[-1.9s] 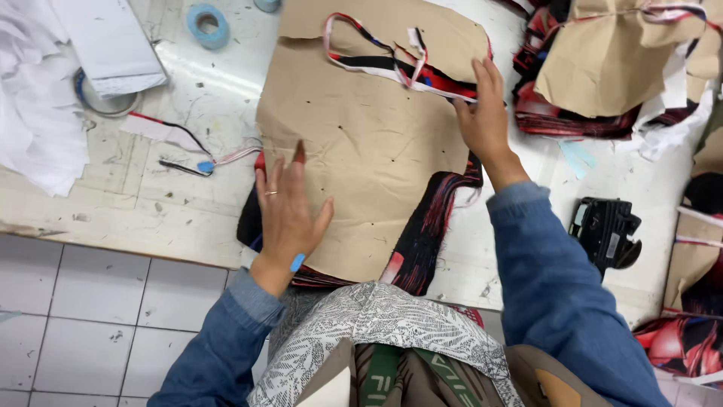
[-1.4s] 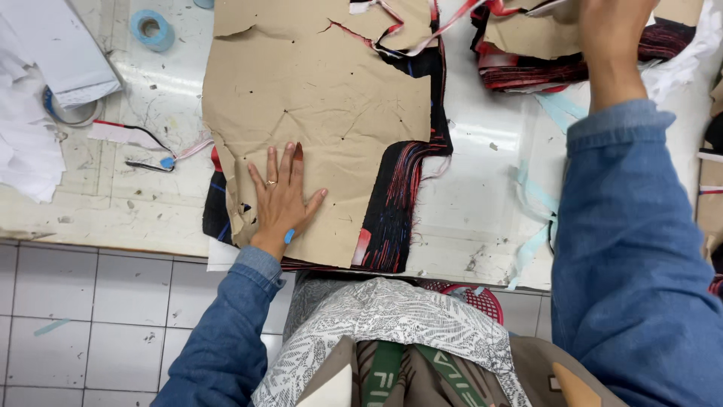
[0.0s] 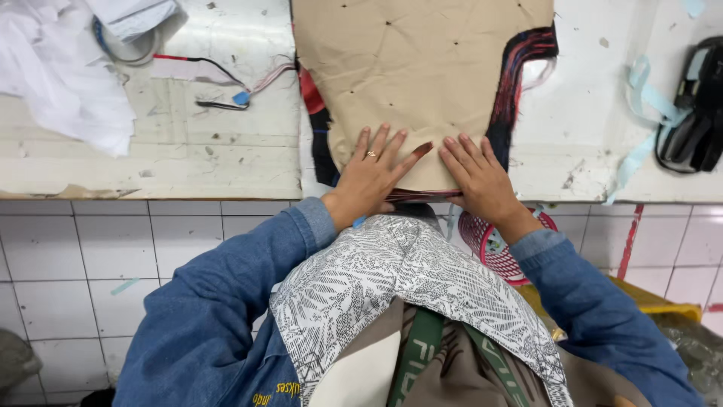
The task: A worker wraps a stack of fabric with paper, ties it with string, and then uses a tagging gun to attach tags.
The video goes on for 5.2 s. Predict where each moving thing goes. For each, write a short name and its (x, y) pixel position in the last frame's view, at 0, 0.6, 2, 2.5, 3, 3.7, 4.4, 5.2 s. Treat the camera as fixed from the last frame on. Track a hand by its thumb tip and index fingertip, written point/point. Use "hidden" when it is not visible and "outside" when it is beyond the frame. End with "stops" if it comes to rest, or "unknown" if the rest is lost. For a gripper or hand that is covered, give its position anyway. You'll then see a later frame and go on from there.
stack of red-black printed fabric with paper sheets: (412, 74) (414, 59) (410, 29) (419, 25) (406, 20) (409, 19) (430, 5) outside
left hand: (391, 210)/(421, 151) (406, 175)/(443, 159) (474, 163)/(475, 90) (497, 159)/(473, 89) (473, 168)/(467, 87) (501, 179)/(472, 87) (483, 155)/(527, 66) outside
right hand: (441, 200)/(440, 153) (468, 195)/(512, 167) (466, 172)/(499, 155) (447, 181)/(471, 157) (483, 200)/(502, 189) (434, 174)/(445, 170) (477, 158)/(541, 100) outside

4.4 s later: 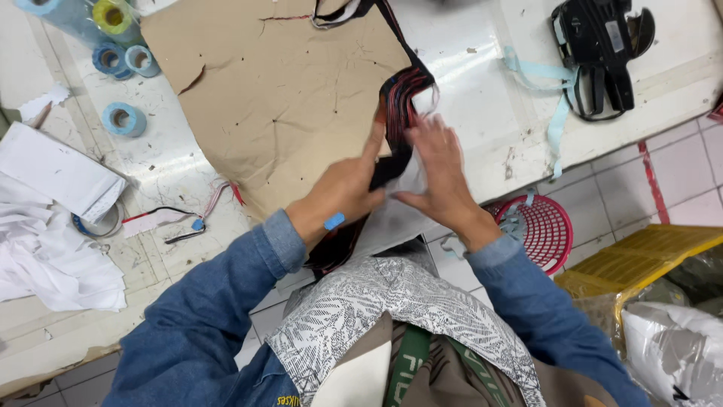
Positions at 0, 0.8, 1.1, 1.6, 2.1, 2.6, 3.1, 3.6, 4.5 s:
stack of red-black printed fabric with paper sheets: (294, 113) (281, 100) (282, 100) (304, 112) (303, 105) (303, 95) (290, 111) (276, 119) (283, 89)
small white paper tag: hidden (334, 134) (334, 134) (347, 116) (476, 67) stops
left hand: (387, 200)/(382, 125) (185, 113)/(133, 88) (228, 113)/(142, 101) (346, 173)/(327, 138) (296, 153)/(269, 114) (322, 90)/(301, 33) (370, 217)/(341, 173) (315, 168)/(276, 144) (338, 143)/(283, 98)
right hand: (396, 200)/(411, 141) outside outside (350, 119)/(341, 116) (431, 131)/(447, 116) (397, 185)/(421, 156) (382, 178)/(394, 175) (318, 164)/(306, 161) (324, 39)/(265, 14)

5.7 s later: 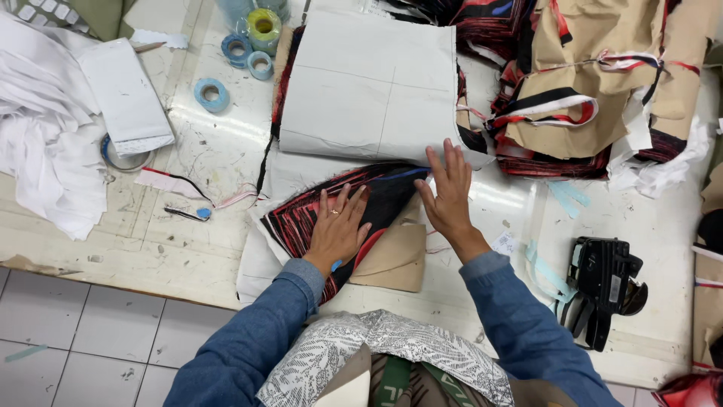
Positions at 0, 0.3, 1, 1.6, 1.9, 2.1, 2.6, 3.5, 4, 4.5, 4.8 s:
stack of red-black printed fabric with paper sheets: (356, 167) (352, 152) (368, 165) (395, 214) stops
black label gun: (602, 288) (602, 288) (602, 288) (602, 288) (603, 287) (603, 285) (577, 355) (562, 361) (560, 356) stops
left hand: (372, 232)/(371, 199) (374, 231)/(372, 199) (368, 247)/(375, 214) (445, 299)/(458, 266) (497, 320)/(509, 287) (531, 315)/(526, 274) (599, 329)/(587, 332) (552, 342)/(542, 362) (549, 339)/(541, 358) stops
right hand: (418, 187)/(427, 157) (397, 126)/(399, 95) (395, 293)/(391, 275) (603, 296)/(629, 286) (586, 324)/(616, 322) (588, 318)/(603, 319) (614, 375)/(628, 358) (596, 380)/(580, 395) (588, 377)/(587, 390) (593, 368)/(585, 404) (589, 375)/(583, 400)

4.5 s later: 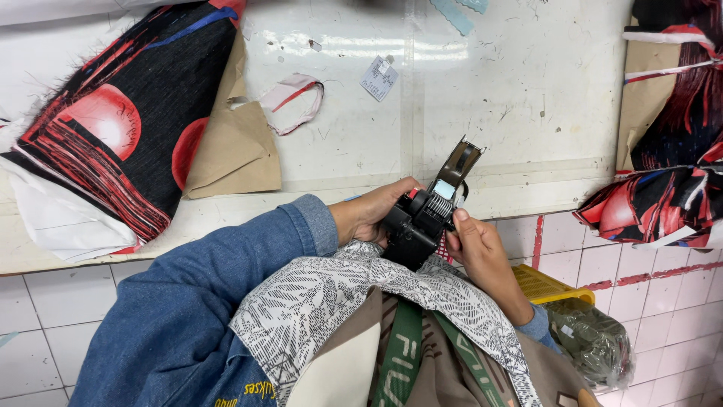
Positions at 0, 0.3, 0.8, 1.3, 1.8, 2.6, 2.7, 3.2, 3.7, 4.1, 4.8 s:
right hand: (460, 215)/(452, 256) (457, 224)/(456, 250) (458, 224)/(453, 250) (462, 218)/(452, 250) (452, 224)/(446, 243) (461, 218)/(452, 244) (457, 223)/(449, 243) (454, 225)/(446, 240) stops

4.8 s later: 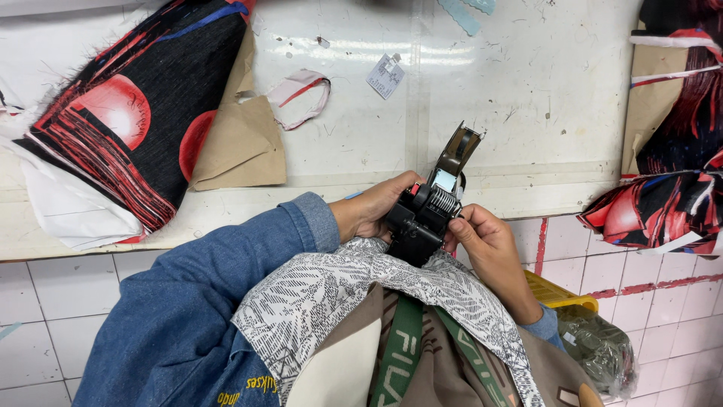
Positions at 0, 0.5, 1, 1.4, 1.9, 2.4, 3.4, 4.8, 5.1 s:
stack of red-black printed fabric with paper sheets: (127, 74) (127, 74) (127, 74) (127, 74) (127, 74) (127, 74) (120, 49) (122, 73) (137, 69)
black label gun: (429, 203) (428, 203) (428, 203) (429, 201) (407, 182) (357, 187) (289, 162) (350, 106) (264, 138)
left hand: (427, 191)/(424, 211) (425, 189)/(423, 209) (425, 188)/(423, 208) (426, 187)/(424, 207) (396, 184)/(392, 142) (237, 155)/(207, 98) (186, 49)/outside (240, 188)/(239, 178) (171, 158)/(147, 146)
right hand: (457, 225)/(453, 239) (456, 220)/(446, 240) (462, 221)/(449, 238) (465, 215)/(447, 238) (460, 183)/(488, 135) (381, 228)/(384, 214) (309, 213)/(317, 209) (344, 170)/(360, 187) (288, 181)/(306, 176)

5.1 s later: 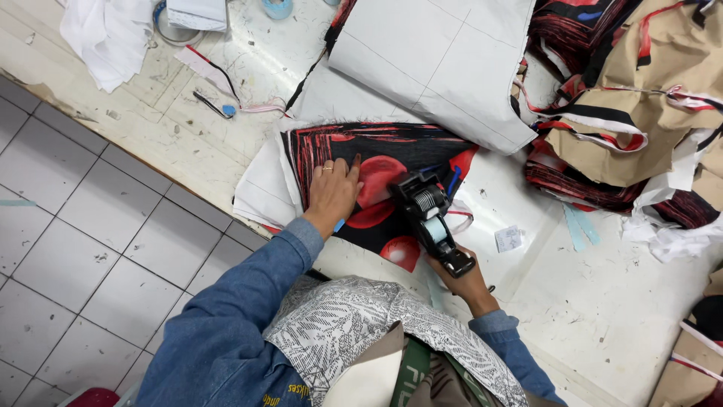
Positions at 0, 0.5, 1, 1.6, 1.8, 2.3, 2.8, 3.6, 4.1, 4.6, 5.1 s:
black label gun: (432, 220) (431, 222) (447, 226) (467, 218) (445, 222) (475, 213) (477, 212) (471, 211) (435, 222) (439, 222) (476, 206)
left hand: (362, 192)/(357, 176) (364, 199)/(360, 182) (376, 210)/(373, 199) (386, 213)/(382, 207) (369, 204)/(367, 191) (389, 218)/(388, 214) (398, 218)/(397, 219) (396, 221)/(395, 213) (375, 204)/(368, 190) (367, 201)/(364, 185) (388, 220)/(387, 215)
right hand: (431, 258)/(439, 262) (429, 264)/(438, 264) (432, 262)/(440, 269) (440, 255)/(447, 260) (434, 259)/(441, 265) (448, 256)/(452, 267) (439, 249)/(447, 257) (438, 248)/(446, 254) (426, 257)/(435, 261) (428, 258)/(436, 266) (446, 251)/(449, 264)

